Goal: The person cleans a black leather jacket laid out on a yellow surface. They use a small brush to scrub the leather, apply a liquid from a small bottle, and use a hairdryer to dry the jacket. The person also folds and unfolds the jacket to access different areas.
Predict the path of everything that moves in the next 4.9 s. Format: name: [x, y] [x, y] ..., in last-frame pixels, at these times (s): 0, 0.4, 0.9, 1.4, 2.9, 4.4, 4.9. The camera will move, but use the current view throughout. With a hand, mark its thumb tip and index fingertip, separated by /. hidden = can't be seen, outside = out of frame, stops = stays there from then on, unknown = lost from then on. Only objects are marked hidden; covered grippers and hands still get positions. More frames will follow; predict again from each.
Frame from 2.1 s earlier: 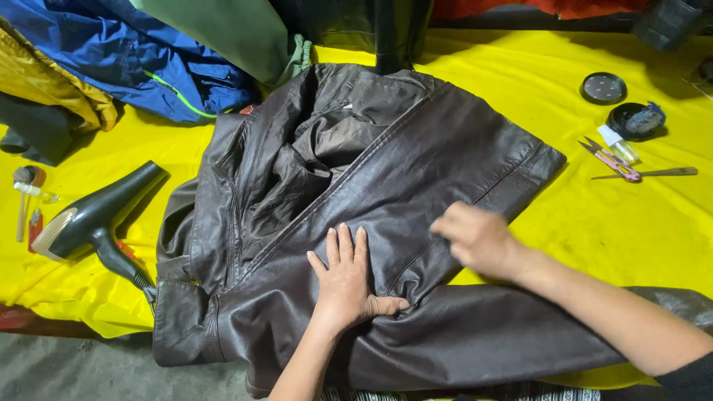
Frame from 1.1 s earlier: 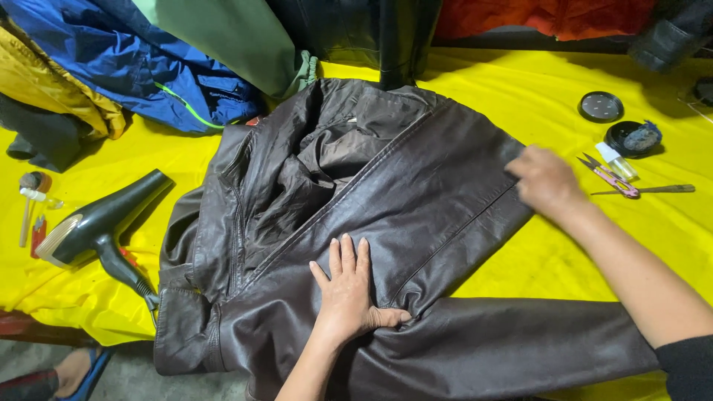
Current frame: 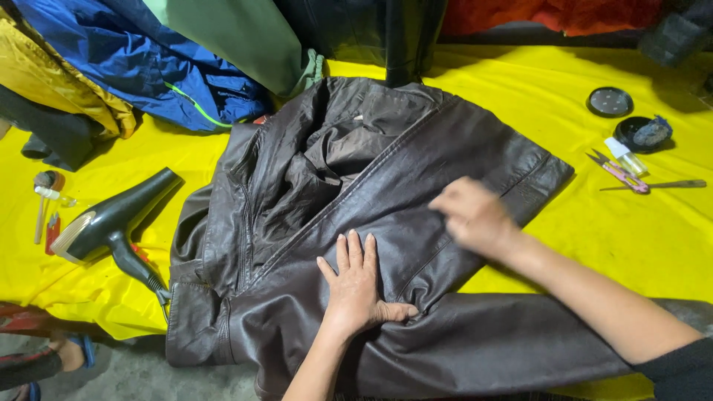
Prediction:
right hand: [455, 214]/[433, 205] [458, 201]/[436, 190] [491, 166]/[473, 154] [500, 159]/[482, 147] [449, 238]/[438, 238] [465, 218]/[451, 212] [448, 204]/[437, 194]

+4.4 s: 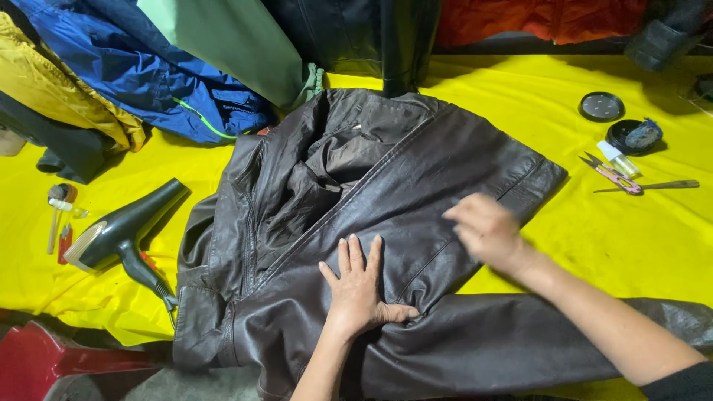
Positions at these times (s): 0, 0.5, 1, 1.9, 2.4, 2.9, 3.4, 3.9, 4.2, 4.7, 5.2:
black sponge pad: hidden hidden hidden hidden [517, 150] [526, 174] [536, 202] [616, 203] stops
right hand: [461, 221]/[446, 216] [444, 208]/[433, 198] [434, 216]/[423, 205] [503, 169]/[492, 153] [518, 155]/[508, 142] [520, 208]/[505, 200] [544, 201]/[526, 188] [601, 162]/[621, 172] [608, 174]/[614, 174] [623, 158]/[625, 159] [604, 159]/[611, 144]

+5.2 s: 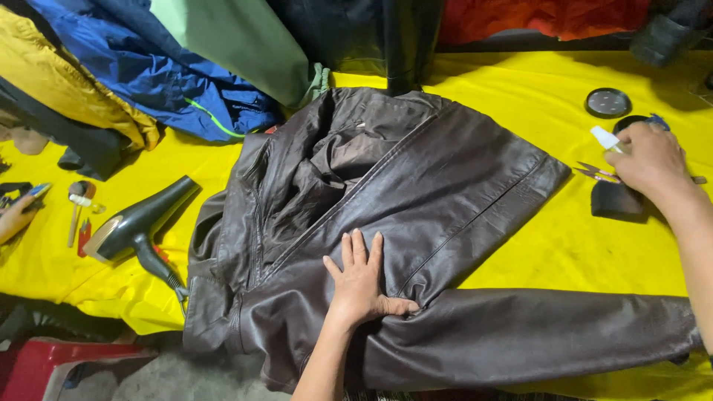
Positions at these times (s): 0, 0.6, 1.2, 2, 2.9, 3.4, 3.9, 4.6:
small clear spray bottle with white nozzle: [612, 143] [466, 226] [418, 251] [526, 151] [528, 150] [540, 141] [464, 205] [415, 235]
right hand: [609, 154]/[617, 139] [460, 231]/[446, 209] [416, 257]/[404, 251] [518, 155]/[516, 130] [515, 157]/[526, 134] [529, 145]/[541, 120] [464, 208]/[449, 189] [413, 246]/[404, 222]

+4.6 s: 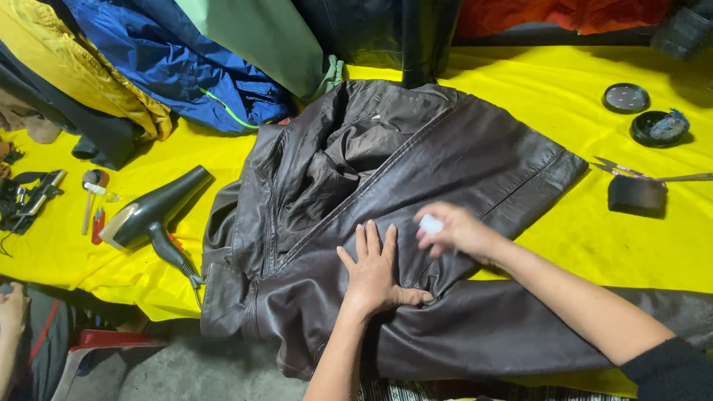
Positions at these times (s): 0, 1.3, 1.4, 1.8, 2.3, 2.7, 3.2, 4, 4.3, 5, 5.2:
small clear spray bottle with white nozzle: [433, 227] [436, 255] [436, 242] [475, 208] [508, 186] [530, 165] [562, 142] [503, 178] [551, 146] [515, 170] [497, 199]
left hand: [428, 305]/[390, 230] [429, 306]/[390, 230] [430, 305]/[391, 229] [429, 306]/[390, 230] [429, 307]/[391, 229] [456, 287]/[430, 216] stops
right hand: [426, 241]/[417, 217] [427, 274]/[413, 252] [426, 260]/[415, 236] [464, 225]/[459, 201] [495, 194]/[497, 170] [517, 172]/[516, 143] [544, 151]/[554, 132] [495, 189]/[487, 164] [540, 154]/[536, 131] [500, 189]/[501, 158] [483, 205]/[479, 187]

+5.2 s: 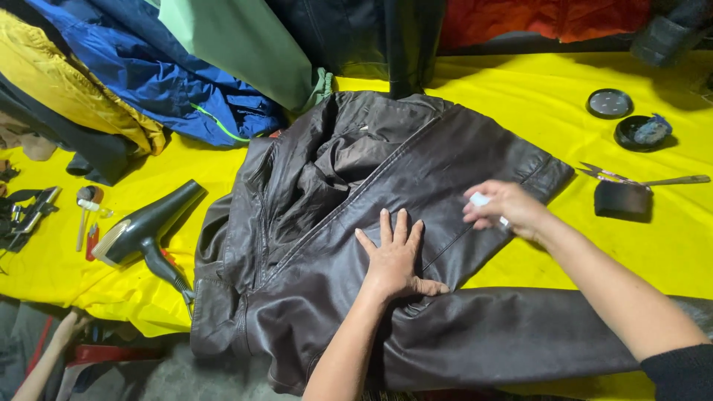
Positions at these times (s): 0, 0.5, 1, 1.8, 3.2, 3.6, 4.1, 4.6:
small clear spray bottle with white nozzle: [486, 206] [475, 216] [588, 155] hidden [596, 160] stops
black and gold hair dryer: [147, 224] [147, 224] [147, 224] [135, 230] [51, 186] [325, 237] [384, 260] [364, 234]
left hand: [444, 296]/[419, 225] [445, 295]/[420, 224] [446, 300]/[419, 224] [134, 266]/[131, 262] [128, 250]/[100, 233] [329, 310]/[316, 258] [365, 335]/[357, 267] [353, 302]/[342, 245]
right hand: [472, 213]/[468, 194] [464, 231]/[460, 205] [589, 160]/[574, 148] [490, 238]/[497, 212] [491, 233]/[499, 210] [488, 233]/[497, 211] [510, 186]/[512, 167] [504, 186]/[508, 166]

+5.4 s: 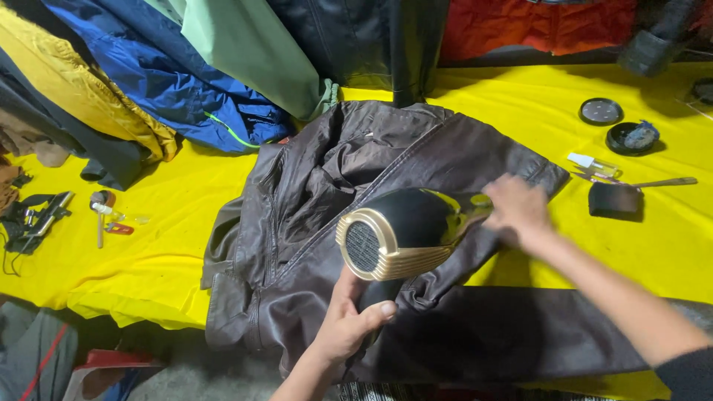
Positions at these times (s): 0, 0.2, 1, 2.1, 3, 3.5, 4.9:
black and gold hair dryer: [403, 232] [365, 241] [153, 225] [180, 223] stops
left hand: [392, 304]/[382, 247] [349, 312]/[344, 281] [153, 254]/[163, 255] [405, 322]/[381, 261] [434, 287]/[395, 258] [372, 283]/[354, 287] [427, 257]/[417, 219]
right hand: [484, 220]/[489, 198] [437, 282]/[421, 261] [457, 256]/[447, 228] [468, 241]/[453, 222] [520, 91]/[525, 85] [503, 71]/[515, 65] [460, 246]/[453, 212]

